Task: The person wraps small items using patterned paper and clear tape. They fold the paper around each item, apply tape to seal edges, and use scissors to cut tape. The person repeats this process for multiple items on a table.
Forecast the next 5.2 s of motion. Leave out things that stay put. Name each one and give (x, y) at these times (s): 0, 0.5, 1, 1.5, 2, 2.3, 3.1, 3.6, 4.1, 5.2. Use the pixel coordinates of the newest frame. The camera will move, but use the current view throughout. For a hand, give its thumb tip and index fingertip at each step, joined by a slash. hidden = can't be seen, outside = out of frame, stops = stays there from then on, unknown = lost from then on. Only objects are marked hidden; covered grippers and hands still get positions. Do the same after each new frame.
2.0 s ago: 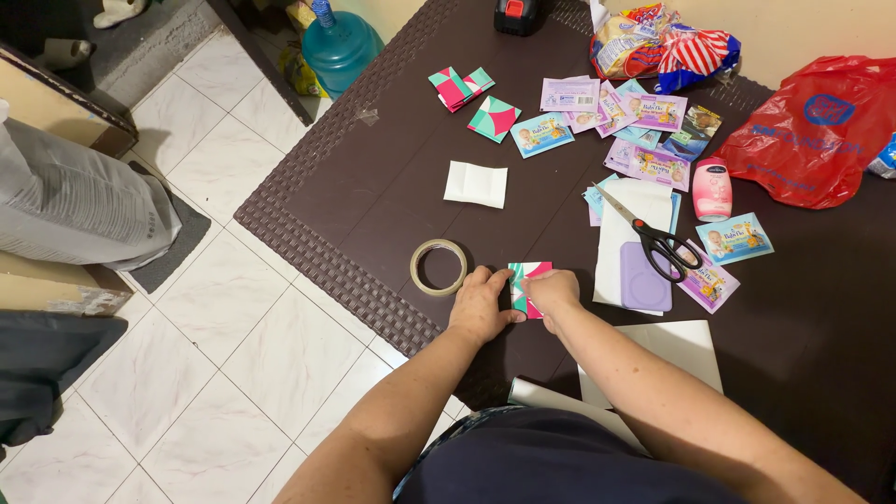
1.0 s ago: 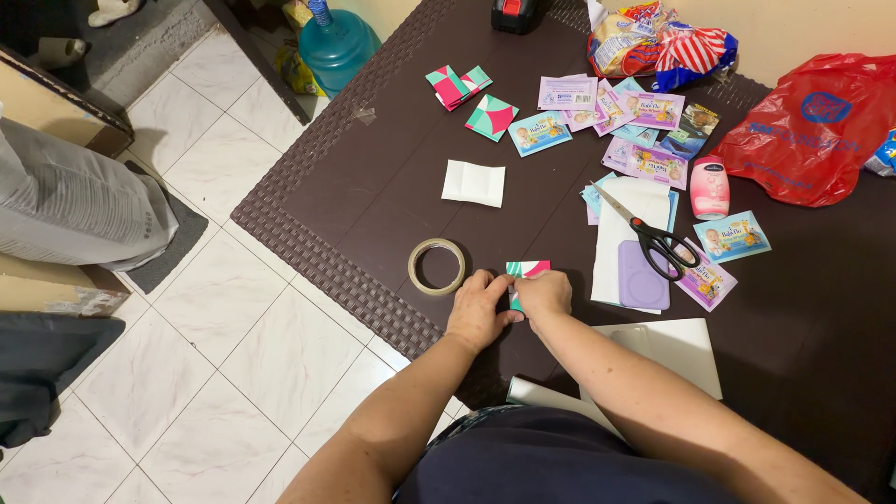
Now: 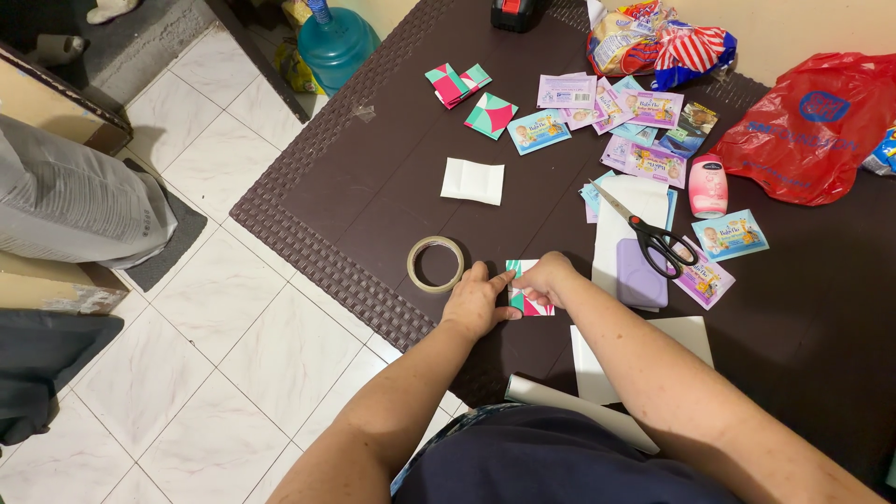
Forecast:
small packet wrapped in pink and teal paper: (529, 288) (530, 289) (529, 289) (530, 287) (523, 268) (525, 250) (504, 93) stops
light blue baby sachet: (539, 130) (539, 130) (539, 130) (539, 130) (539, 130) (539, 130) (536, 131) (539, 124) (540, 209) (557, 237)
left hand: (517, 320)/(510, 272) (519, 320)/(513, 277) (516, 321)/(512, 294) (516, 315)/(510, 299) (515, 275)/(511, 272) (512, 253)/(502, 268) (517, 326)/(506, 318) stops
right hand: (515, 284)/(525, 285) (521, 294)/(543, 278) (518, 277)/(531, 271) (538, 267)/(547, 254) (539, 260)/(547, 255) (541, 242)/(541, 244) (525, 162)/(529, 145) (515, 193)/(528, 167) (529, 257)/(530, 245) (616, 276)/(663, 237)

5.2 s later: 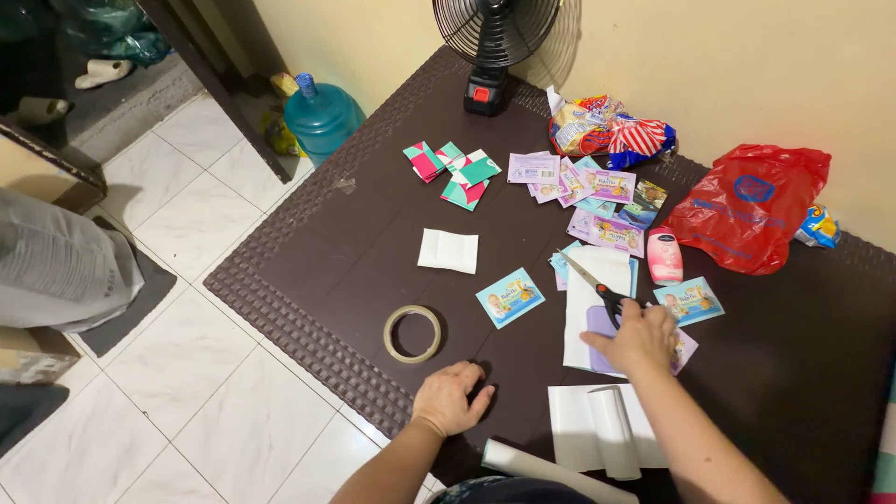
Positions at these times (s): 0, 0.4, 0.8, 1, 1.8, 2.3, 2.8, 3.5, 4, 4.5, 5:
white-backed strip of wrapping paper: (595, 308) (595, 308) (593, 317) (575, 312) (518, 336) (484, 345) (503, 328) (488, 320) (477, 315) (466, 254) (471, 210)
black-handled scissors: (610, 298) (612, 300) (618, 300) (623, 298) (636, 292) stops
flat lavender case: (606, 340) (608, 345) (609, 345) (615, 343) (631, 335) stops
left hand: (488, 389)/(478, 378) (490, 387)/(479, 375) (584, 330)/(558, 306) (560, 330)/(548, 315) (497, 351)/(494, 317) (462, 360)/(453, 325) (467, 345)/(472, 307) (440, 342)/(437, 336) (418, 325)/(419, 321) (401, 259)/(403, 256) (400, 215)/(406, 213)
right hand: (584, 340)/(625, 303) (586, 343)/(627, 292) (595, 337)/(632, 298) (598, 342)/(641, 303) (529, 317)/(546, 295) (742, 292)/(800, 273) (537, 301)/(533, 282) (545, 293)/(552, 284) (544, 303)/(549, 302) (534, 257)/(542, 253) (545, 213)/(553, 209)

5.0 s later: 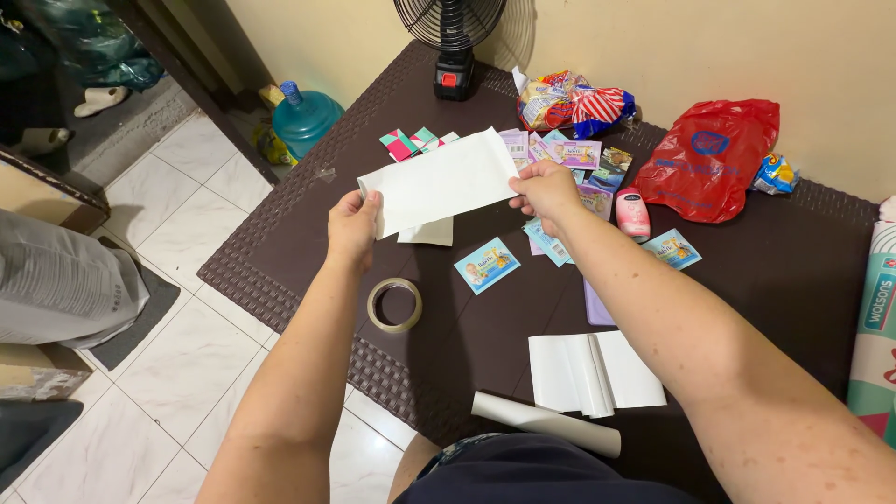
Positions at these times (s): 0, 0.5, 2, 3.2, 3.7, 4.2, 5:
light blue baby sachet: (487, 265) (487, 265) (463, 276) (456, 289) (455, 292) (463, 293) (474, 294)
white-backed strip of wrapping paper: (440, 182) (419, 242) (468, 302) (486, 294) stops
left hand: (374, 193)/(381, 192) (361, 236)/(365, 239) (434, 310)/(421, 291) (443, 314)/(429, 306) (447, 316)/(433, 307) (445, 314)/(433, 311) (439, 312)/(430, 301)
right hand: (511, 182)/(518, 178) (511, 238)/(506, 215) (478, 280)/(474, 275) (454, 310)/(456, 288) (469, 308)/(466, 292) (479, 308)/(476, 292) (491, 304)/(486, 289)

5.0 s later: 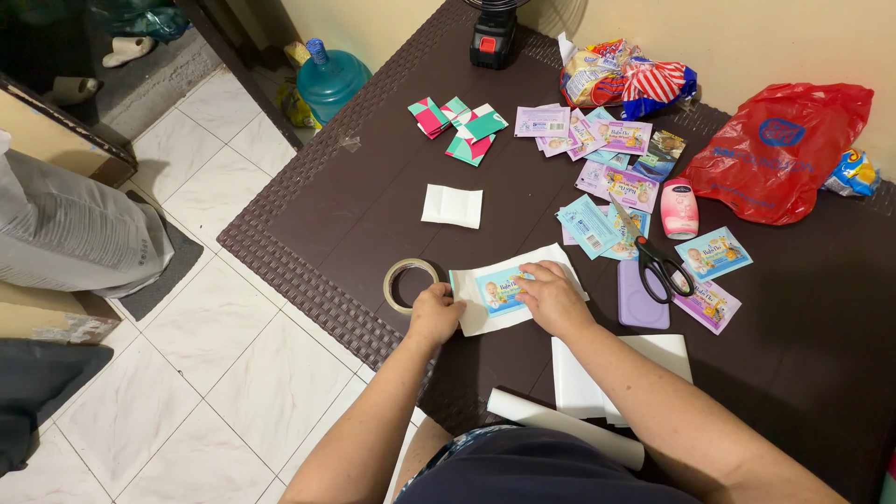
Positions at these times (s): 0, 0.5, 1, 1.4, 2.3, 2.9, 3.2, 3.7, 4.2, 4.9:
light blue baby sachet: (504, 290) (504, 291) (504, 291) (504, 291) (505, 290) (515, 287) stops
left hand: (464, 303)/(455, 290) (456, 309)/(449, 298) (459, 308)/(452, 299) (461, 309)/(453, 299) (461, 308)/(451, 297) (458, 306)/(445, 287) (466, 306)/(449, 281) (482, 310)/(473, 279) (488, 321)/(484, 288) (487, 324)/(489, 293)
right hand: (519, 297)/(515, 281) (519, 297)/(515, 281) (519, 298)/(515, 281) (519, 298)/(515, 282) (520, 297)/(516, 281) (605, 232)/(610, 205) (587, 262)/(589, 238) (535, 322)/(535, 292) (536, 325)/(536, 299) (534, 317)/(536, 295)

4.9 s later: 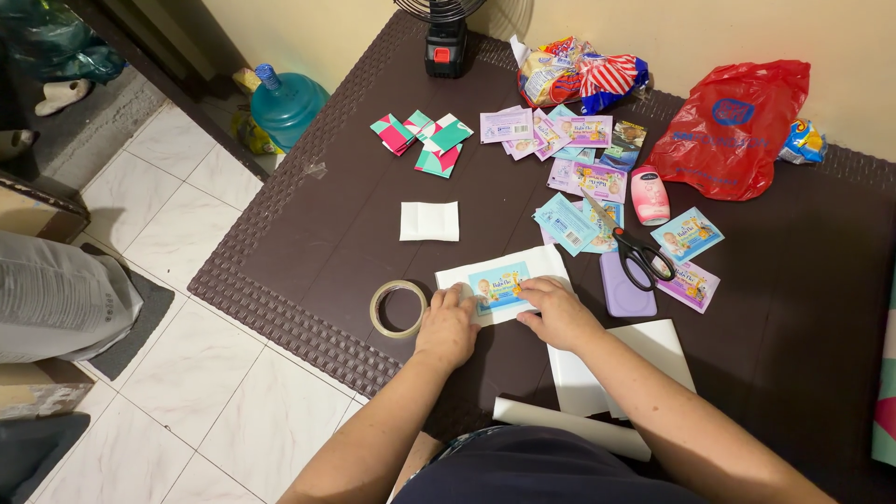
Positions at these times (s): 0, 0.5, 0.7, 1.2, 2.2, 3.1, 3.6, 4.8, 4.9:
light blue baby sachet: (501, 287) (499, 287) (497, 288) (496, 287) (498, 288) (501, 282) (499, 294) (468, 283) (467, 286)
white-backed strip of wrapping paper: (505, 287) (503, 289) (501, 291) (502, 292) (503, 293) (503, 290) (505, 297) (478, 293) (477, 295)
left hand: (476, 331)/(474, 299) (483, 287)/(467, 255) (481, 292)/(470, 259) (478, 294)/(481, 270) (474, 288)/(479, 270) (481, 281)/(479, 268) (480, 284)/(477, 272) (462, 272)/(459, 260) (462, 273)/(459, 260)
right hand: (521, 317)/(520, 295) (519, 278)/(513, 259) (516, 276)/(504, 250) (515, 276)/(506, 266) (519, 272)/(516, 265) (524, 272)/(508, 255) (520, 285)/(511, 258) (493, 283)/(497, 258) (493, 286)/(498, 260)

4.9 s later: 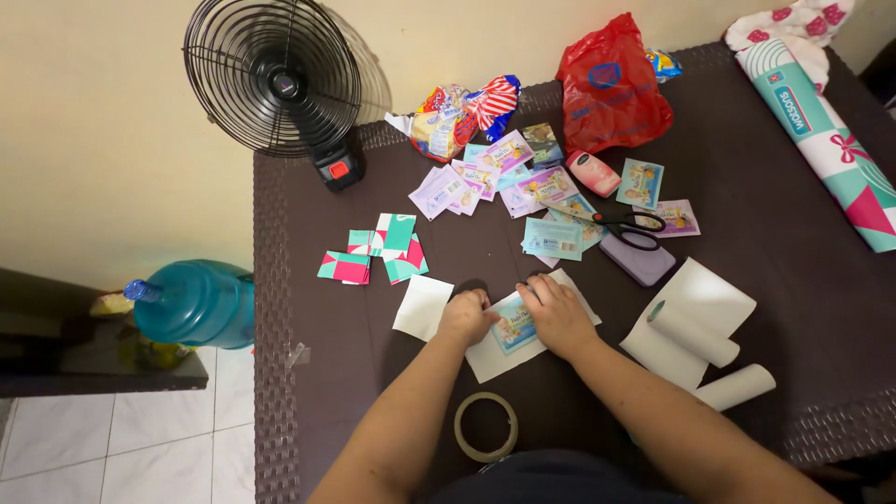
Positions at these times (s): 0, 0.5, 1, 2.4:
light blue baby sachet: (515, 326) (515, 320) (521, 324) (536, 337)
left hand: (497, 318)/(483, 309) (500, 310)/(484, 310) (501, 307)/(483, 308) (515, 319)/(498, 285)
right hand: (536, 309)/(522, 286) (536, 307)/(521, 283) (545, 301)/(527, 270) (554, 314)/(548, 274)

